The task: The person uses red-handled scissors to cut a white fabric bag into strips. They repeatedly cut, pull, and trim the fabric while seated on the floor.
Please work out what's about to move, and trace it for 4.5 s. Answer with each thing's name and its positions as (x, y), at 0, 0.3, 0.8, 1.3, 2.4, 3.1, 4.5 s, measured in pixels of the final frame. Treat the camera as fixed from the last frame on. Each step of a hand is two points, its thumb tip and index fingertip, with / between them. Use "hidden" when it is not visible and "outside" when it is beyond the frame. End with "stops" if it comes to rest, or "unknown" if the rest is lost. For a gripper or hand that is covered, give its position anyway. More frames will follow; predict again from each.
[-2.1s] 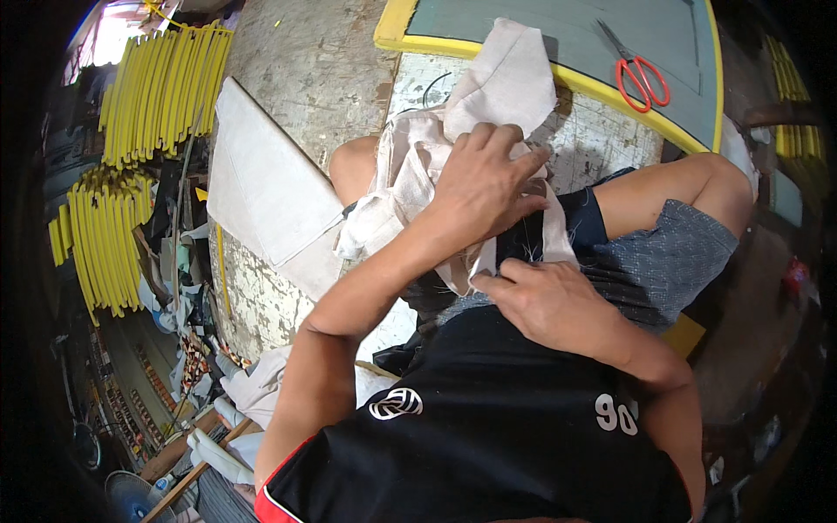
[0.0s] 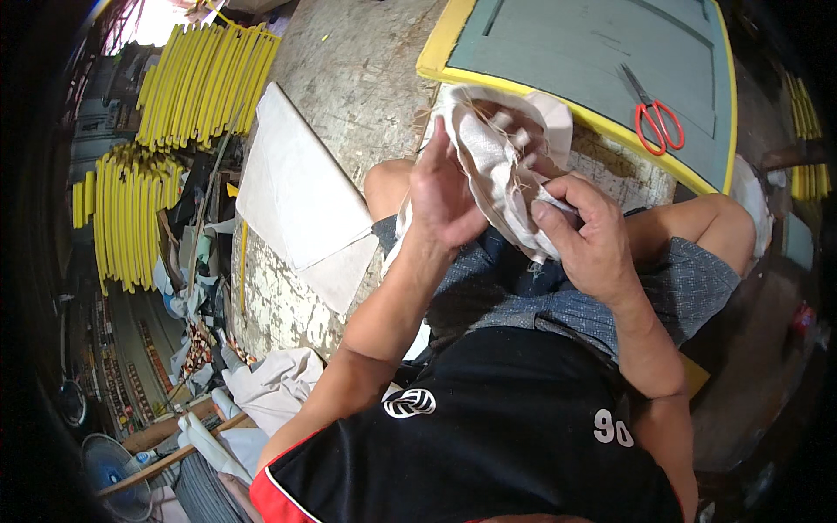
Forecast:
white fabric torn into strips: (500, 163) (483, 183) (492, 180) (506, 183) (497, 176) stops
left hand: (432, 122)/(506, 115) (513, 179)/(533, 179) (528, 191)/(546, 206) (513, 197)/(523, 224) (546, 206)/(547, 213) (554, 215)/(550, 233) (538, 187)/(531, 190)
right hand: (540, 213)/(544, 198) (560, 205)/(552, 184) (579, 234)/(567, 188) (615, 207)/(620, 210) (582, 215)/(591, 193) (580, 195)/(600, 216) (606, 206)/(604, 189)

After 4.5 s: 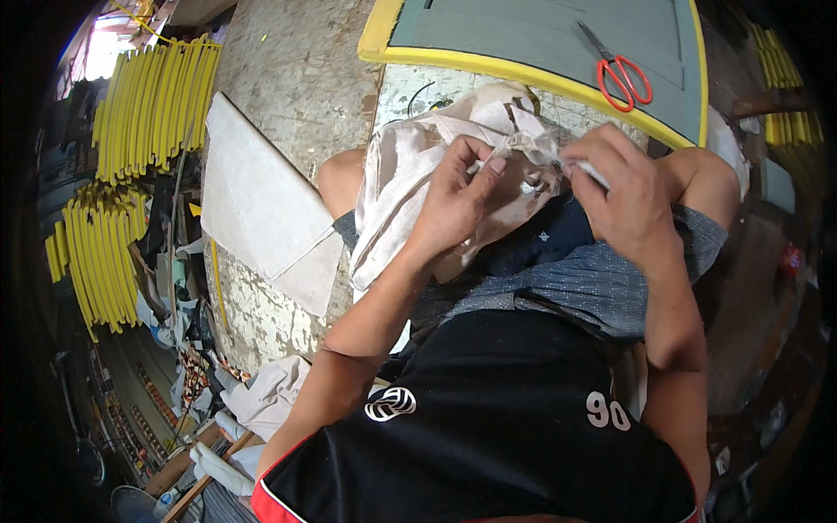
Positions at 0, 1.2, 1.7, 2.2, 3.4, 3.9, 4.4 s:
red-handled scissors: (615, 67) (621, 72) (565, 247) (560, 249) (561, 252) (555, 176) (636, 147)
white fabric torn into strips: (451, 157) (434, 150) (441, 155) (441, 153) (441, 154) (448, 149) (472, 163)
left hand: (498, 159)/(492, 163) (490, 148)/(496, 143) (481, 141)/(496, 143) (490, 153)/(501, 157) (507, 188)/(510, 186) (499, 179)/(505, 183) (446, 152)/(455, 159)
right hand: (577, 172)/(573, 153) (617, 95)/(616, 87) (568, 269)/(552, 278) (560, 262)/(550, 281) (558, 260)/(558, 286) (530, 192)/(539, 168) (595, 160)/(597, 163)

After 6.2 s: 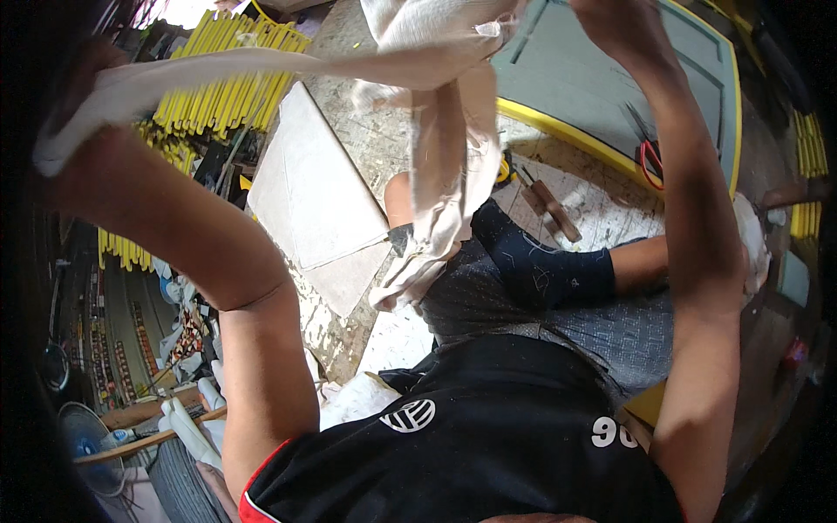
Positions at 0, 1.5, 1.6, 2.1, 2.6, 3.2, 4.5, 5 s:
white fabric torn into strips: (438, 92) (494, 160) (493, 157) (495, 154) (491, 166) (486, 178) (496, 174) (494, 167)
right hand: outside (698, 498)/(698, 470) (692, 492)/(699, 471) (612, 184)/(609, 143) (537, 231)/(549, 206) (544, 206)/(556, 212) (596, 279)/(606, 271) (531, 206)/(535, 202)

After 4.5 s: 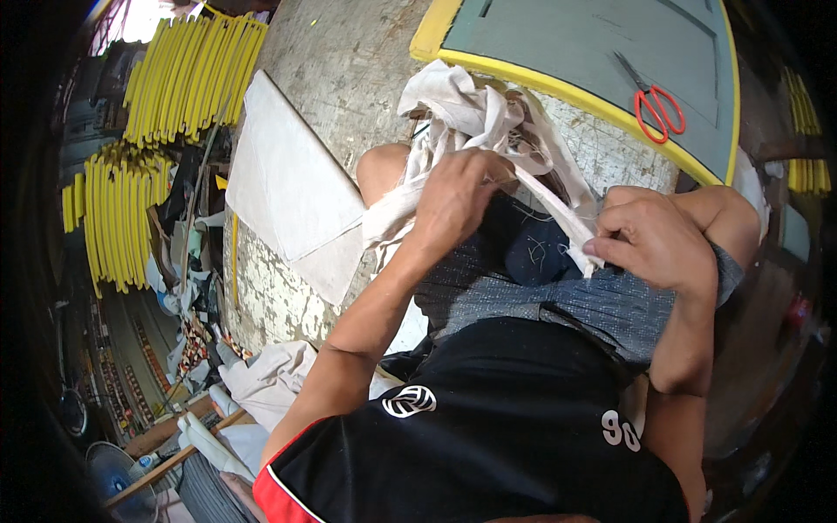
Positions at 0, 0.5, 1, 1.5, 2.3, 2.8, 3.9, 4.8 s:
white fabric torn into strips: (473, 137) (471, 129) (495, 140) (479, 164) (504, 155) (470, 167) (393, 152) (417, 104)
left hand: (495, 189)/(496, 163) (477, 177)/(469, 164) (490, 170)/(481, 174) (363, 176)/(362, 185) (495, 174)/(489, 159) (439, 105)/(439, 104) (283, 111)/(314, 93) (353, 21)/(371, 20)
right hand: (597, 251)/(608, 241) (517, 169)/(522, 164) (575, 117)/(586, 141) (663, 116)/(660, 127) (521, 217)/(514, 203) (490, 232)/(485, 212) (478, 248)/(460, 223) (481, 271)/(455, 248)

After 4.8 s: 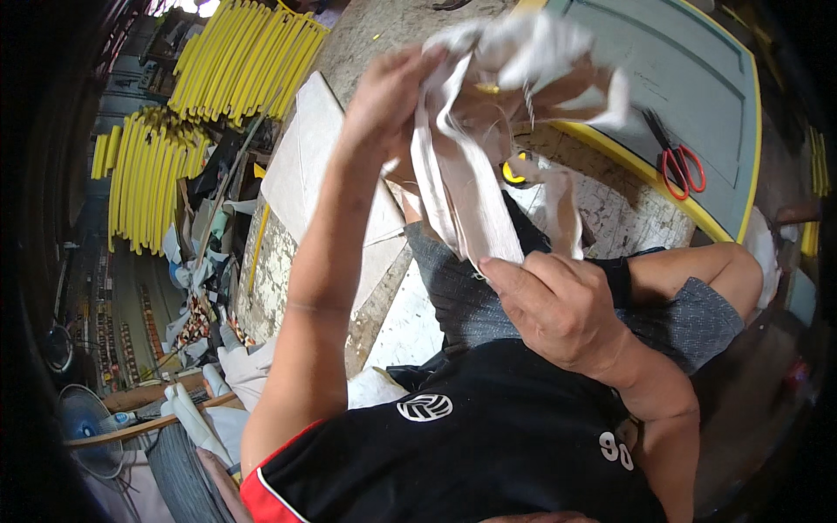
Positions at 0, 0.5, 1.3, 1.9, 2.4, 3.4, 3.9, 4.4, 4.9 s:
white fabric torn into strips: (481, 137) (491, 177) (494, 171) (493, 174) (486, 169) (494, 192) (497, 182) (497, 178) (501, 185)
left hand: (434, 53)/(447, 54) (434, 92)/(457, 107) (550, 196)/(528, 212) (415, 161)/(397, 182) (510, 229)/(511, 212) (422, 242)/(412, 242) (512, 236)/(509, 222) (519, 226)/(507, 221) (443, 199)/(432, 202)
right hand: (513, 289)/(495, 265) (550, 225)/(547, 215) (595, 186)/(613, 206) (672, 168)/(676, 182) (545, 230)/(553, 222) (634, 225)/(649, 234) (548, 235)/(552, 229) (558, 199)/(568, 210) (630, 177)/(644, 199)

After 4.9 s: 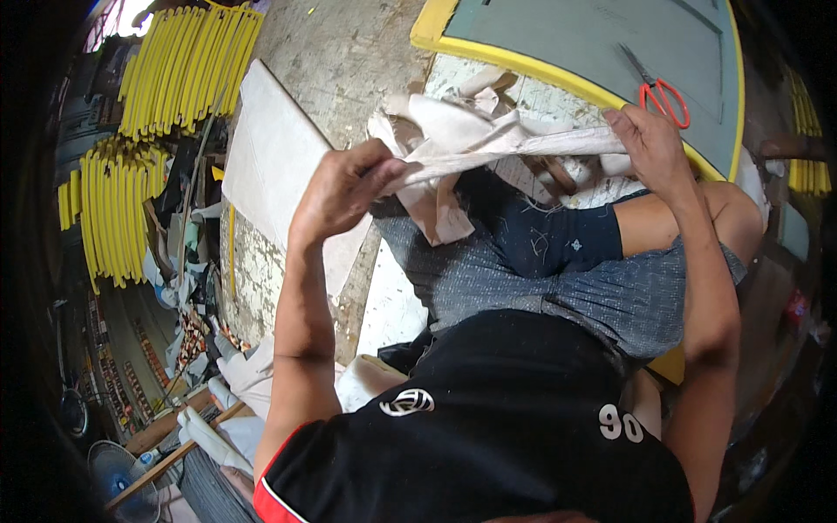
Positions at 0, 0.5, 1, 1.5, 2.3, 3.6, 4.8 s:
red-handled scissors: (654, 88) (654, 88) (654, 88) (642, 79) (635, 99) (558, 234) (657, 79)
white fabric torn into strips: (458, 144) (472, 142) (460, 142) (470, 139) (458, 131) (460, 131) (473, 131)
left hand: (395, 170)/(384, 175) (477, 213)/(477, 192) (493, 196)/(493, 197) (501, 165)/(511, 162) (491, 166)/(495, 146) (495, 166)/(500, 153) (492, 157)/(496, 154)
right hand: (607, 117)/(625, 140) (508, 216)/(515, 196) (531, 164)/(529, 170) (638, 90)/(640, 77) (639, 109)/(639, 99) (551, 247)/(547, 261) (651, 89)/(662, 86)

